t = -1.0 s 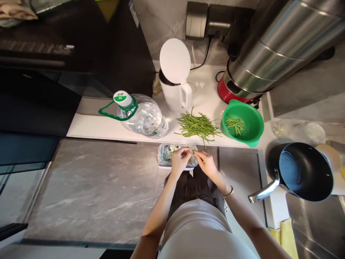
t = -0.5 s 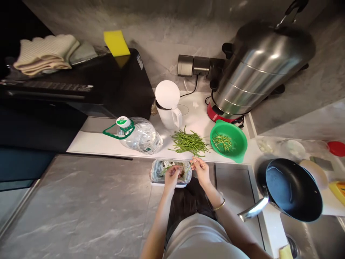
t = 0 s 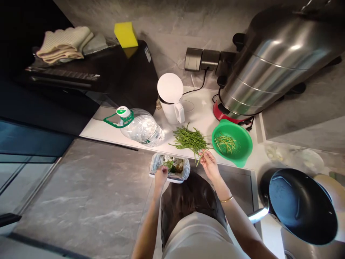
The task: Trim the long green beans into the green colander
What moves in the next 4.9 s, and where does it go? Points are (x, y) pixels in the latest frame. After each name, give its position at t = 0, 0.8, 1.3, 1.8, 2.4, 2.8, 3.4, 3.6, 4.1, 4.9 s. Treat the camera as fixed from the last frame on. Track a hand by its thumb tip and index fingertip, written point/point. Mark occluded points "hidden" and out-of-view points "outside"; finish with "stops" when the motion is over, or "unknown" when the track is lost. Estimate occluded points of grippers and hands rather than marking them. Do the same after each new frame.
long green bean: (200, 158) (186, 160) (211, 148) hidden hidden hidden hidden hidden hidden hidden
long green bean: hidden hidden hidden (188, 149) (191, 145) (189, 154) (191, 169) (188, 170) (200, 154) (195, 159)
left hand: (168, 169)/(168, 169) (184, 161)/(186, 160) (166, 169)/(167, 170) (183, 165)/(184, 162) (188, 150)/(187, 146) (185, 149)/(187, 147) (187, 159)/(188, 157) (186, 162)/(188, 159) (165, 174)/(167, 173) (156, 167)/(158, 167)
right hand: (205, 154)/(204, 151) (187, 163)/(186, 161) (217, 146)/(217, 144) (189, 152)/(185, 149) (189, 137)/(188, 134) (189, 155)/(188, 154) (188, 160)/(187, 163) (187, 160)/(187, 160) (206, 150)/(206, 149) (200, 154)/(202, 154)

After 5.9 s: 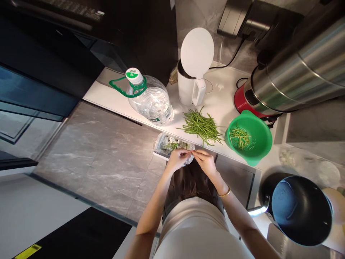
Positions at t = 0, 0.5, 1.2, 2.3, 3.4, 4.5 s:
long green bean: (191, 153) (187, 158) (205, 148) (195, 151) (246, 137) hidden
left hand: (192, 154)/(193, 153) (188, 156)/(190, 154) (169, 153)/(170, 152) (195, 153)/(197, 155) unknown
right hand: (194, 155)/(191, 152) (193, 156)/(192, 153) (218, 144)/(219, 142) (199, 155)/(195, 151) (249, 141)/(263, 139) (193, 123)/(191, 120)

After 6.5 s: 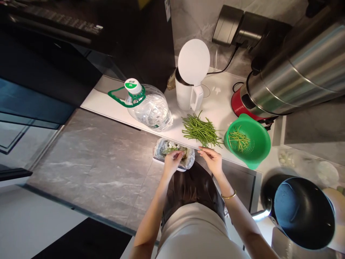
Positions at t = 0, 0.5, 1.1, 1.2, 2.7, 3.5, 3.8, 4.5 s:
long green bean: (196, 150) (193, 154) (191, 157) (195, 154) (198, 154) (192, 143) (191, 146) (197, 160)
left hand: (183, 153)/(184, 153) (193, 157)/(194, 156) (188, 159)/(189, 160) (182, 157)/(182, 157) (184, 153)/(184, 155) (188, 143)/(188, 139) (187, 143)/(187, 143) (191, 148)/(192, 146)
right hand: (201, 153)/(200, 149) (198, 158)/(193, 153) (196, 158)/(196, 155) (205, 151)/(205, 150) (203, 156)/(203, 153) (196, 145)/(197, 142) (195, 145)/(196, 141) (195, 150)/(193, 146)

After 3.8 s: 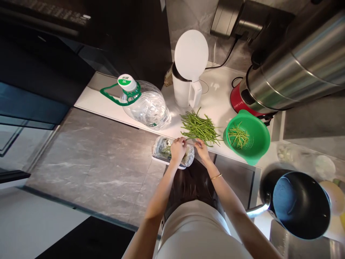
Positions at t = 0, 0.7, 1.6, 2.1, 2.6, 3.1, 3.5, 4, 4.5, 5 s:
long green bean: (190, 144) (197, 158) (193, 155) (207, 147) (206, 149) (193, 142) (191, 144) (200, 158) (198, 159) (192, 157)
left hand: (186, 141)/(186, 141) (190, 146)/(191, 144) (193, 156)/(193, 157) (172, 155)/(174, 156) (170, 154)/(173, 154) (190, 151)/(191, 151) (191, 155)/(191, 156) (183, 152)/(183, 155) (178, 152)/(179, 152) (192, 155)/(191, 157)
right hand: (194, 143)/(195, 139) (194, 149)/(192, 144) (197, 158)/(193, 155) (224, 143)/(225, 142) (212, 146)/(215, 145) (196, 153)/(193, 149) (196, 158)/(190, 152) (208, 148)/(205, 144) (203, 149)/(203, 149) (195, 158)/(191, 156)

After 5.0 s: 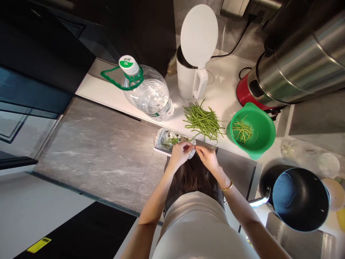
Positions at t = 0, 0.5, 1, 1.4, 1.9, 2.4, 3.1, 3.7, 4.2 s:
long green bean: (195, 148) (198, 143) (211, 140) (206, 142) (200, 145) (204, 143) (201, 141) (202, 148) (198, 146)
left hand: (195, 147)/(194, 148) (192, 143)/(192, 147) (171, 142)/(171, 144) (183, 141)/(184, 139) (199, 148)/(201, 149) (187, 144)/(189, 144) (177, 147)/(178, 147) (200, 151)/(203, 150) (187, 147)/(188, 148)
right hand: (197, 150)/(194, 148) (205, 142)/(204, 141) (232, 135)/(229, 136) (211, 141)/(212, 140) (204, 148)/(200, 145) (215, 144)/(215, 141) (215, 141)/(218, 139) (204, 150)/(201, 147) (205, 151)/(206, 150)

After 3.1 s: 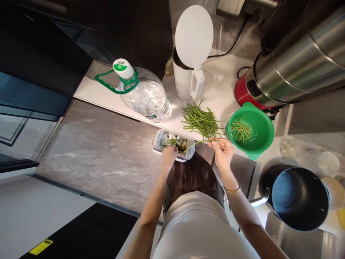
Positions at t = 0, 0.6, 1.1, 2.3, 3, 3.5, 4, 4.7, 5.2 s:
long green bean: (198, 142) (199, 149) (195, 148) (205, 150) (207, 152) (203, 150) (217, 145) (207, 144) (241, 131)
left hand: (175, 148)/(177, 148) (197, 153)/(200, 152) (185, 148)/(186, 149) (198, 153)/(200, 149) (204, 156)/(207, 154) (197, 151)/(200, 151) (162, 142)/(164, 141) (180, 150)/(180, 143) (180, 148)/(180, 147)
right hand: (213, 142)/(216, 141) (202, 151)/(198, 148) (202, 153)/(203, 151) (212, 150)/(215, 150) (207, 154)/(207, 154) (207, 155)/(210, 155) (231, 144)/(235, 146) (224, 144)/(224, 145) (243, 138)/(242, 137)

